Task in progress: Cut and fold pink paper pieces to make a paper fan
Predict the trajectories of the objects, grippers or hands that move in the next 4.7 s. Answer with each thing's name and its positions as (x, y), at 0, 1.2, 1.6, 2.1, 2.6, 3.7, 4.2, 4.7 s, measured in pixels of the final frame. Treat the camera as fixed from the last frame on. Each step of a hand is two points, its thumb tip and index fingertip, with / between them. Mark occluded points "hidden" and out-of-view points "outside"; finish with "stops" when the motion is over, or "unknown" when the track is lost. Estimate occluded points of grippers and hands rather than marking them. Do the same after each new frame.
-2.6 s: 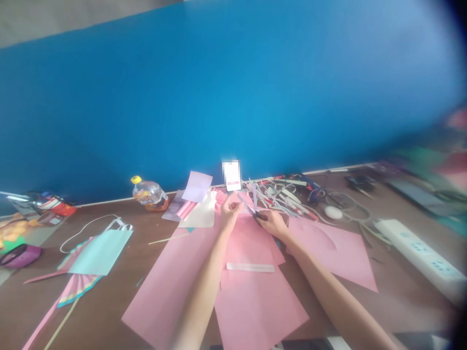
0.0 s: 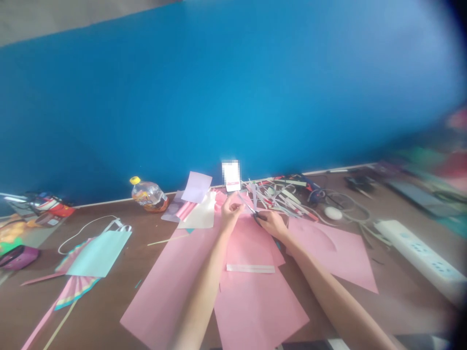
black-handled scissors: (256, 214) (256, 215) (256, 215) (256, 215) (267, 206) (246, 197) stops
left hand: (245, 205)/(237, 192) (236, 199)/(236, 200) (237, 200)/(239, 203) (238, 200)/(239, 203) (221, 198)/(221, 202) unknown
right hand: (256, 217)/(261, 224) (256, 218)/(263, 225) (255, 218)/(263, 225) (256, 217)/(263, 224) (265, 208)/(267, 214) (244, 203)/(246, 202) (243, 198)/(246, 196) (239, 199)/(241, 198)

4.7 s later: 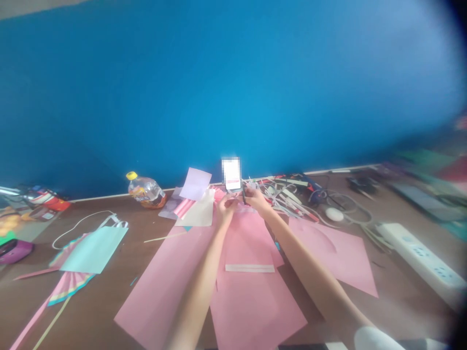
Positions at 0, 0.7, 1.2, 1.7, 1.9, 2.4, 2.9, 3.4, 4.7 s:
left hand: (238, 200)/(236, 195) (226, 193)/(216, 182) (227, 193)/(216, 181) (227, 194)/(218, 182) (228, 194)/(219, 182) (227, 194)/(218, 182) (228, 194)/(219, 182) (228, 194)/(218, 182) (232, 196)/(222, 182)
right hand: (239, 197)/(241, 196) (245, 209)/(252, 206) (245, 210)/(248, 208) stops

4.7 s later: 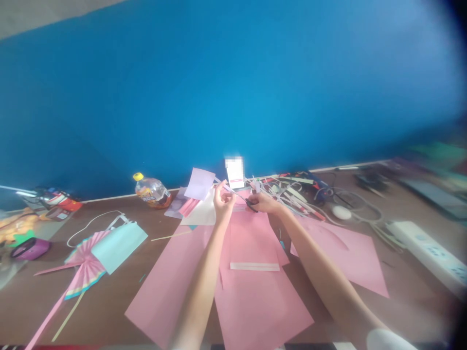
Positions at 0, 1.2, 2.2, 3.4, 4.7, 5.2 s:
right hand: (248, 209)/(251, 209) (249, 209)/(255, 208) (250, 209)/(254, 208) (253, 210)/(261, 208) stops

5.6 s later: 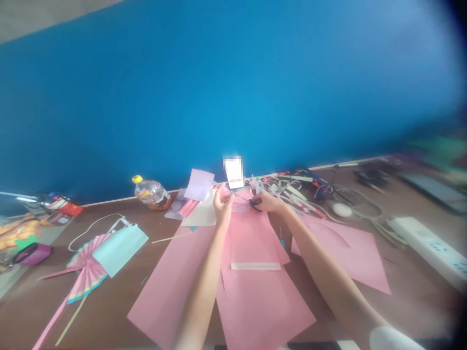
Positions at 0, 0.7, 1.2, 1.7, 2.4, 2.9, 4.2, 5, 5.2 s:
left hand: (234, 194)/(223, 184) (234, 195)/(224, 184) (233, 195)/(222, 185) (234, 195)/(224, 184) (234, 195)/(224, 184) (233, 196)/(222, 185) (241, 201)/(239, 190) (240, 201)/(238, 191) (238, 199)/(235, 189)
right hand: (253, 208)/(261, 206) (252, 205)/(261, 206) (253, 207)/(260, 206) (253, 208)/(260, 206) (253, 208)/(262, 206) (251, 206)/(260, 207) (246, 200)/(245, 196) unknown

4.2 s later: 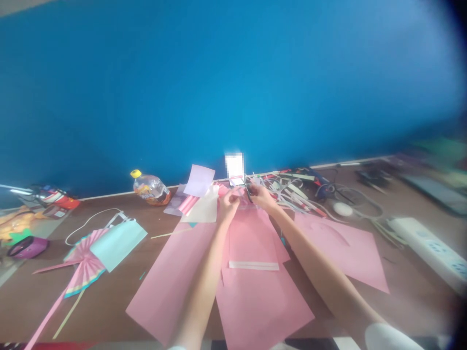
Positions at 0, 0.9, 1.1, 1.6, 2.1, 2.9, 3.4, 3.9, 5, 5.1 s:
black-handled scissors: (249, 191) (252, 189) (253, 189) (255, 198) stops
left hand: (241, 198)/(240, 187) (240, 198)/(239, 188) (238, 196)/(235, 186) (233, 193)/(225, 184) stops

